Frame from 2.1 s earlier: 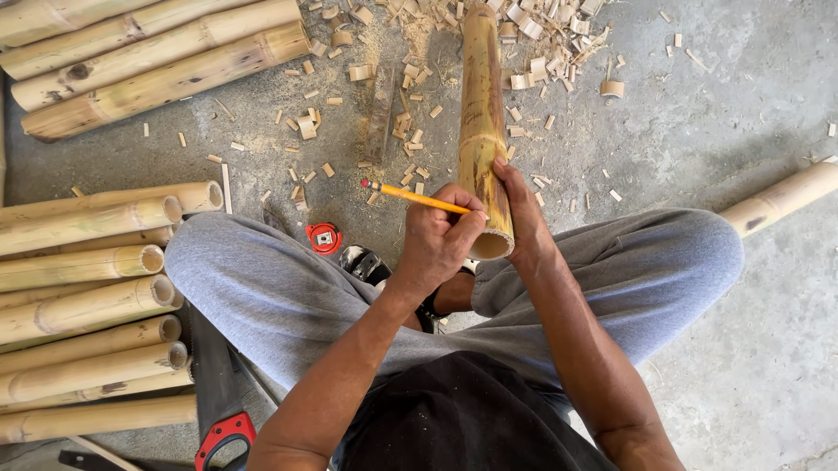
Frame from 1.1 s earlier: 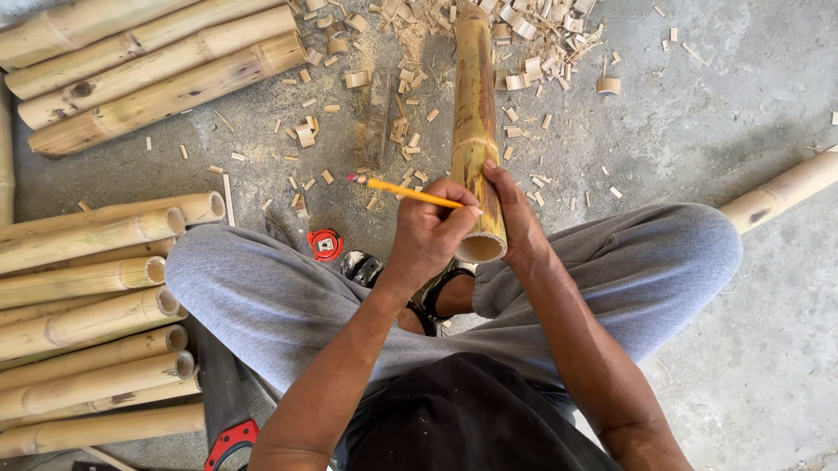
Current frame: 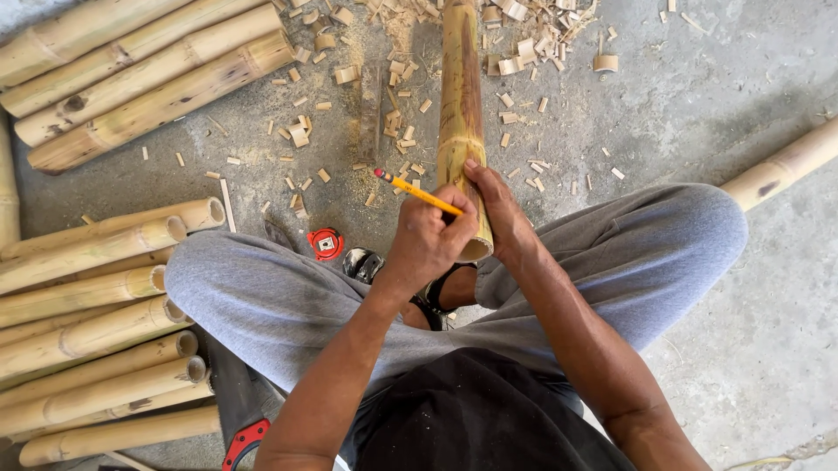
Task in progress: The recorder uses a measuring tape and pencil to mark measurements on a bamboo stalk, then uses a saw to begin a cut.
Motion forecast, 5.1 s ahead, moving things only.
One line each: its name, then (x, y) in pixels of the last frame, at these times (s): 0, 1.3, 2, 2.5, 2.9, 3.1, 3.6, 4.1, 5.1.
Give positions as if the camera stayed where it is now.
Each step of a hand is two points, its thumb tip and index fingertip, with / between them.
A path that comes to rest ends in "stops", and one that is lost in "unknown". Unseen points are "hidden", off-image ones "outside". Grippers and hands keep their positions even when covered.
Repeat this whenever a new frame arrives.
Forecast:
bamboo stalk with dark markings: (461, 131) (460, 136) (462, 133) (461, 123) (445, 132) (458, 129) (480, 111) (504, 91) (485, 93)
yellow pencil: (420, 194) (395, 205) (400, 208) (382, 234) (248, 252) (112, 305) (286, 283) (284, 287) (295, 301)
left hand: (474, 219)/(469, 221) (443, 211)/(444, 214) (446, 208)/(449, 214) (432, 245)/(433, 246) (295, 266)/(307, 275) (163, 295)/(187, 294) (277, 303)/(280, 309) (279, 302)/(272, 306) (291, 415)/(268, 443)
right hand: (473, 164)/(459, 174) (486, 161)/(460, 165) (489, 159)/(464, 163) (488, 146)/(452, 153) (455, 98)/(437, 113) (452, 102)/(437, 115) unknown

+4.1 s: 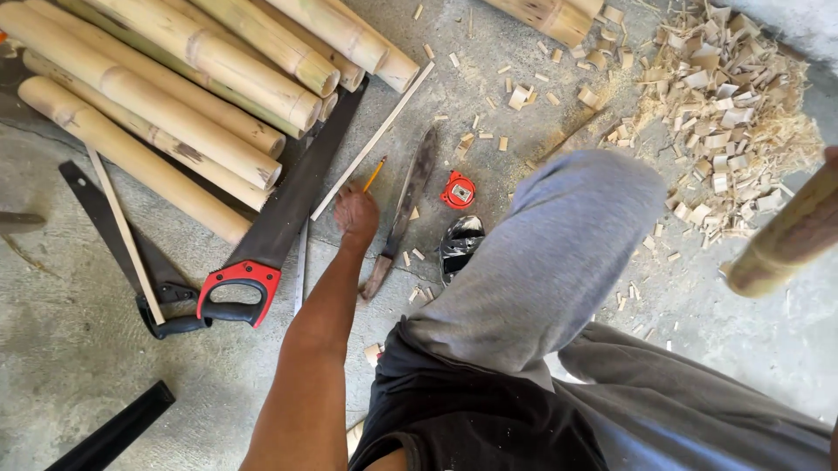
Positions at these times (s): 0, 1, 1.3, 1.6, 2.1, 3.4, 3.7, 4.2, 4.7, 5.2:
bamboo stalk with dark markings: (790, 233) (746, 166) (729, 172) (725, 171) (722, 173) (623, 190) (622, 194) (614, 179) (649, 204) (649, 204)
yellow pencil: (371, 181) (385, 206) stops
hand saw with red handle: (284, 213) (284, 213) (284, 213) (284, 213) (284, 213) (284, 213) (284, 213) (284, 213) (284, 213) (308, 226)
machete with wooden handle: (405, 209) (405, 209) (405, 209) (421, 199) (432, 208) (403, 215) (403, 186) (414, 191) stops
left hand: (369, 193)/(358, 191) (297, 294)/(261, 301) (315, 299)/(277, 285) (441, 241)/(438, 214) (488, 219)/(492, 201) (421, 289)/(397, 279) (386, 258)/(370, 246) (419, 226)/(405, 211) (514, 186)/(515, 172) (307, 306)/(278, 306)
right hand: (795, 164)/(807, 150) (656, 212)/(686, 174) (637, 208)/(662, 171) (637, 199)/(663, 163) (624, 196)/(646, 161) (630, 198)/(665, 176) (622, 201)/(657, 185) (611, 216)/(635, 188) (601, 226)/(607, 203) (592, 227)/(604, 212)

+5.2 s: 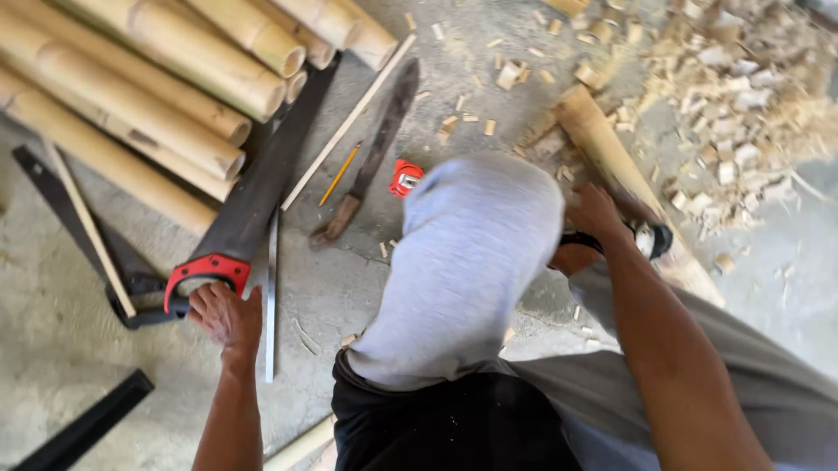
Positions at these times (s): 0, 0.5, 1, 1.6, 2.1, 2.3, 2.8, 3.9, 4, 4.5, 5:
bamboo stalk with dark markings: (634, 196) (650, 182) (665, 168) (669, 139) (681, 126) (684, 128) stops
hand saw with red handle: (251, 203) (257, 245) (393, 208) (476, 196) (500, 178) (501, 179) (497, 185) (516, 164) (496, 183) (509, 168) (525, 150)
left hand: (254, 288)/(222, 287) (229, 347)/(221, 357) (394, 237)/(389, 219) (462, 220)/(455, 186) (469, 225)/(462, 193) (471, 230)/(465, 196) (464, 246)/(459, 203) (485, 206)/(477, 186) (472, 232)/(467, 198) (485, 206)/(480, 185) (491, 197)/(485, 174)
right hand: (561, 206)/(576, 190) (584, 159)/(608, 138) (565, 157)/(600, 125) (568, 163)/(588, 133) (573, 118)/(587, 135) (573, 117)/(586, 133) stops

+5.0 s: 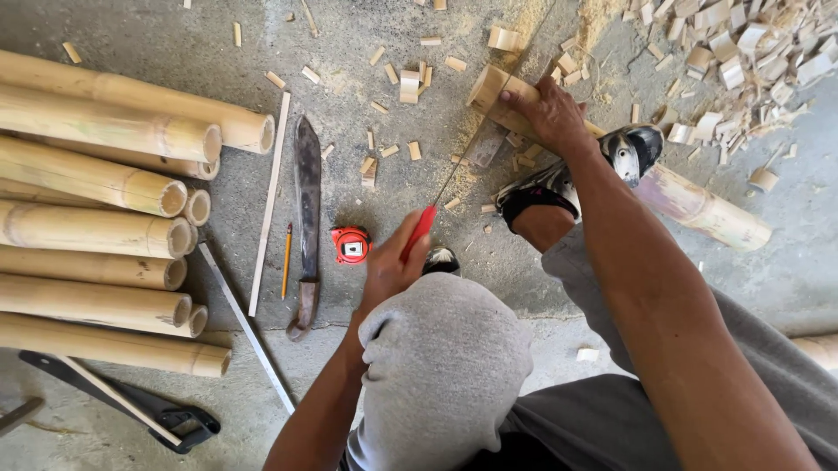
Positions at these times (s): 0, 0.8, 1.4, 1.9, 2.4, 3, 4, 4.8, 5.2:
hand saw with red handle: (467, 147) (427, 220) (446, 178) (453, 165) (466, 138) (438, 189) (450, 159) (451, 161) (419, 223)
left hand: (424, 248)/(413, 220) (396, 314)/(385, 276) (407, 280)/(394, 248) (411, 264)/(400, 236) (424, 238)/(414, 210) (392, 283)/(384, 252) (411, 256)/(402, 228) (412, 253)/(402, 225) (373, 309)/(370, 279)
right hand: (501, 97)/(530, 99) (496, 104)/(525, 101) (511, 151)/(534, 99) stops

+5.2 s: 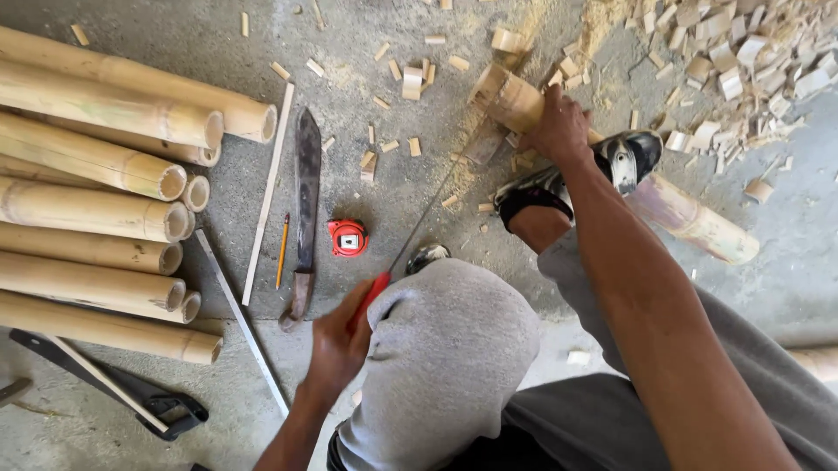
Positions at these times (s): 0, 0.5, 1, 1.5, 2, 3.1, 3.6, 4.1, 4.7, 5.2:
hand saw with red handle: (427, 212) (489, 95) (435, 193) (434, 190) (421, 204) (457, 132) (448, 152) (450, 155) (446, 166) (373, 165)
left hand: (379, 296)/(376, 266) (448, 188)/(440, 164) (390, 282)/(381, 254) (395, 277)/(387, 245) (381, 293)/(372, 263) (410, 233)/(401, 207) (404, 252)/(396, 227) (408, 248)/(401, 222) (398, 262)/(386, 235) (323, 288)/(313, 260)
right hand: (518, 146)/(545, 95) (521, 144)/(546, 94) (518, 145)/(547, 92) (517, 146)/(544, 92) (516, 144)/(543, 90) (523, 144)/(544, 90) (522, 142)/(548, 89) (523, 142)/(548, 90) (517, 143)/(548, 91) (511, 64)/(532, 51)

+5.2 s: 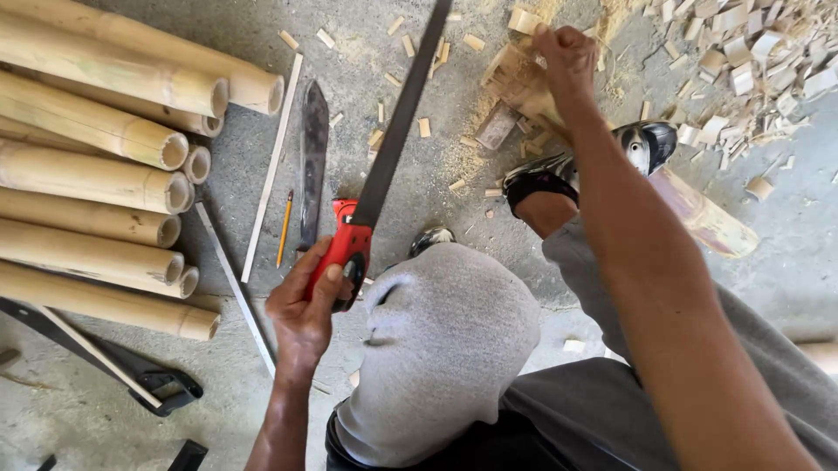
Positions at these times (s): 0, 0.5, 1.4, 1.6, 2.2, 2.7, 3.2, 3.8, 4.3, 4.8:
hand saw with red handle: (389, 150) (441, 169) (425, 225) (441, 186) (466, 150) (435, 193) (455, 165) (418, 162) (425, 163) (438, 174)
left hand: (335, 273)/(325, 244) (384, 268)/(375, 242) (376, 309)/(375, 277) (380, 280)/(383, 249) (417, 248)/(406, 221) (388, 291)/(373, 258) (408, 269)/(397, 238) (363, 267)/(359, 240) (377, 271)/(362, 243) (394, 282)/(375, 243)
right hand: (526, 56)/(547, 44) (532, 137)/(563, 80) (530, 142)/(558, 90) (528, 139)/(559, 88) (527, 142)/(555, 87) (527, 138)/(558, 85) (530, 135)/(559, 81) (529, 139)/(560, 85) (527, 144)/(561, 89) (520, 148)/(554, 94)

